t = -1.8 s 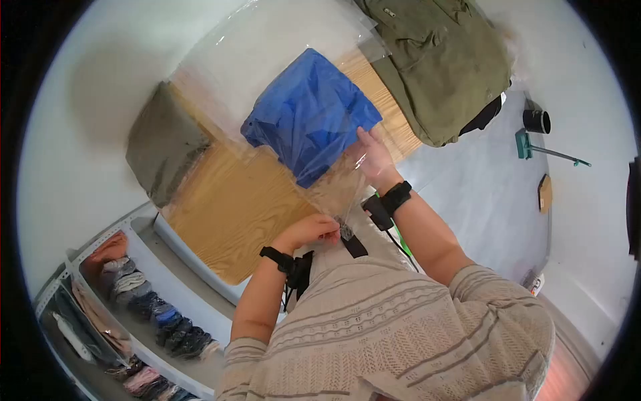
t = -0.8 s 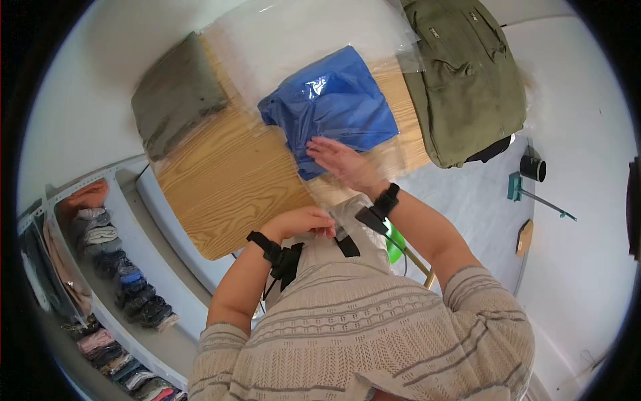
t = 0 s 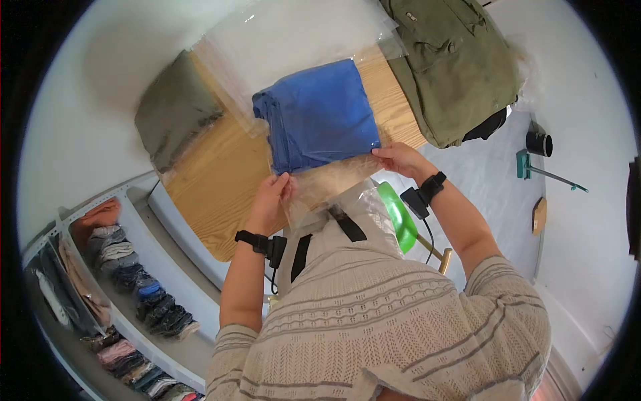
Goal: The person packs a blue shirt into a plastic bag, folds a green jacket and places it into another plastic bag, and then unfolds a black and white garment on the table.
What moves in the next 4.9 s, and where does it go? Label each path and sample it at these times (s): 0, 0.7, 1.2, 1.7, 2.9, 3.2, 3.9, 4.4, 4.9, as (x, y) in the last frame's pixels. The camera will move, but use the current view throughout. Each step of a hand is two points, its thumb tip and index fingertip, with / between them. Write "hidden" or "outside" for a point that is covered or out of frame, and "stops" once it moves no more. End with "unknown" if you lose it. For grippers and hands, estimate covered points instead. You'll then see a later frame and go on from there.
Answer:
blue shirt in clear plastic bag: (319, 118) (286, 139) (289, 108) (287, 110) (285, 106) (281, 104) (277, 100) (275, 99) (273, 93)
left hand: (288, 176)/(294, 180) (205, 162)/(224, 158) (254, 173)/(261, 176) (257, 183)/(261, 166) (238, 152)/(248, 155) (240, 153)/(247, 155) unknown
right hand: (375, 151)/(375, 155) (412, 89)/(397, 95) (365, 143)/(362, 148) (364, 147)/(349, 137) (350, 107)/(353, 112) (289, 134)/(282, 113) (294, 119)/(280, 105) (294, 118)/(280, 105) (288, 93)/(284, 74)

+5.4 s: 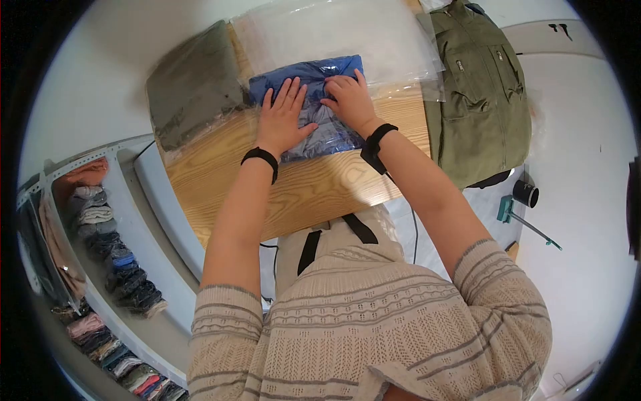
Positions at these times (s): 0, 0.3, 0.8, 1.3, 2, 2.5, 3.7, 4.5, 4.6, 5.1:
blue shirt in clear plastic bag: (311, 104) (312, 105) (311, 105) (315, 105) (312, 93) (324, 167) (302, 195) (288, 176) stops
right hand: (326, 101)/(324, 90) (323, 97)/(318, 80) (323, 94)/(318, 78) (343, 152)/(332, 130) (365, 134)/(360, 117) (392, 182)/(387, 169) (351, 189)/(344, 180) (337, 169)/(331, 163) (333, 175)/(328, 168) (337, 172)/(332, 171)

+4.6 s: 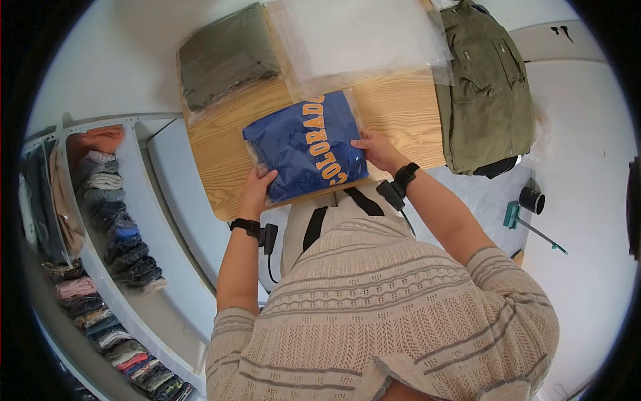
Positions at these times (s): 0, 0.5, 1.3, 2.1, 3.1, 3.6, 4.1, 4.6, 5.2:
blue shirt in clear plastic bag: (306, 145) (304, 147) (306, 150) (217, 48) (218, 49) (221, 49) (217, 52) stops
left hand: (275, 170)/(271, 163) (274, 166)/(274, 163) (268, 182)/(258, 176) (206, 93)/(189, 74) (171, 63)/(158, 71) (180, 49)/(181, 61) (176, 57)/(176, 68) (191, 91)/(201, 84) (208, 83)/(221, 82)
right hand: (352, 138)/(346, 134) (355, 139)/(350, 139) (360, 154)/(358, 145) (269, 58)/(273, 48) (335, 132)/(332, 133) (353, 139)/(351, 140) (349, 140)/(346, 140) (338, 140)/(334, 140) (338, 147)/(336, 146)

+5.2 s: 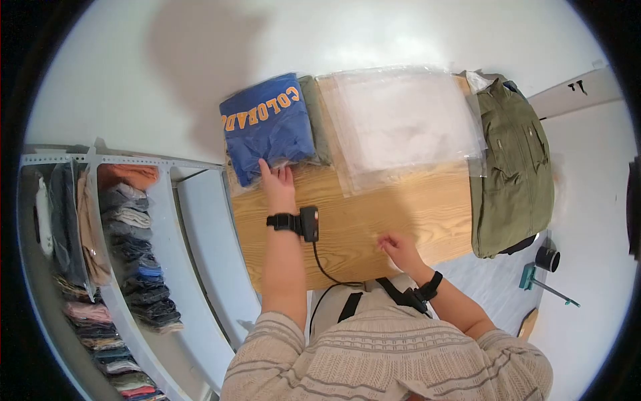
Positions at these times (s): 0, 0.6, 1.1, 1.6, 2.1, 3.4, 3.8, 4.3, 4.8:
olive green jacket: (512, 168) (512, 168) (512, 168) (512, 168) (505, 171) (492, 200) (552, 236) (535, 243) (577, 281)
left hand: (260, 162)/(272, 161) (297, 228)/(303, 229) (304, 235)/(309, 237) (269, 294)/(271, 289) (328, 340)/(329, 339) (397, 281)/(395, 277) (522, 284)/(518, 265) (571, 250)/(564, 224) unknown
right hand: (383, 243)/(380, 242) (420, 249)/(417, 245) (491, 247)/(487, 242) (554, 192)/(553, 185) (536, 154)/(538, 151) (512, 213)/(513, 209) (576, 242)/(574, 243) (576, 239)/(575, 233) (567, 198)/(559, 167)

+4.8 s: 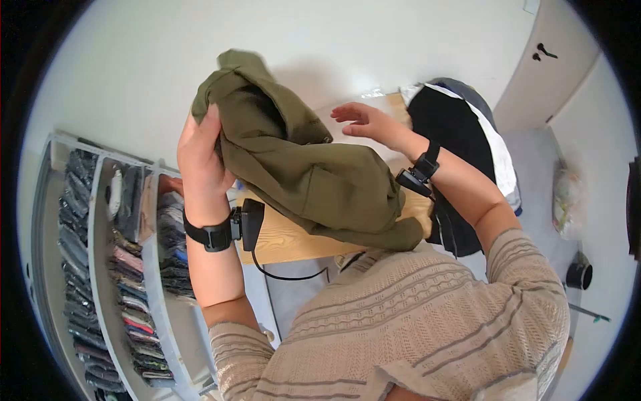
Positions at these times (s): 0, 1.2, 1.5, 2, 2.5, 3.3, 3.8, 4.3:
olive green jacket: (301, 165) (273, 181) (262, 256) (364, 289) (376, 294) (303, 186) (317, 209) (338, 191)
left hand: (205, 107)/(227, 83) (254, 234)/(248, 191) (293, 234)/(281, 196) (306, 224)/(309, 205) (336, 225)/(346, 212) (175, 209)/(174, 197) (199, 204)/(204, 191) (263, 165)/(265, 161)
right hand: (343, 128)/(335, 113) (226, 194)/(221, 171) (225, 258)/(239, 271) (232, 317)/(248, 320) (246, 308)/(258, 314) (419, 157)/(423, 143) (421, 168)/(425, 167) (402, 144)/(408, 146)

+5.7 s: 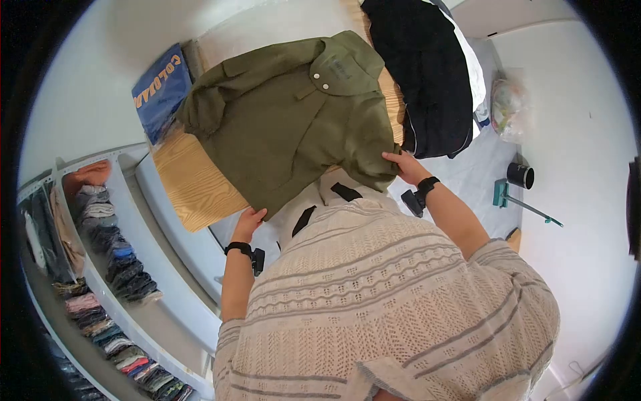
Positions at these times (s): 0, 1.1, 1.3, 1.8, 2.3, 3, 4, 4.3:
olive green jacket: (290, 120) (280, 131) (279, 136) (279, 136) (253, 129) (276, 128) (289, 148) (293, 146)
left hand: (265, 209)/(263, 212) (228, 211)/(228, 210) (233, 215)/(230, 214) (226, 188)/(222, 179) (200, 179)/(200, 173) (193, 104)/(187, 91) (203, 167)/(208, 162) (234, 130)/(237, 121)
right hand: (387, 150)/(380, 146) (373, 136)/(373, 139) (382, 148)/(389, 149) (236, 99)/(229, 78) (219, 47)/(218, 46) (340, 54)/(343, 51) (337, 131)/(341, 123) (347, 139)/(342, 133)

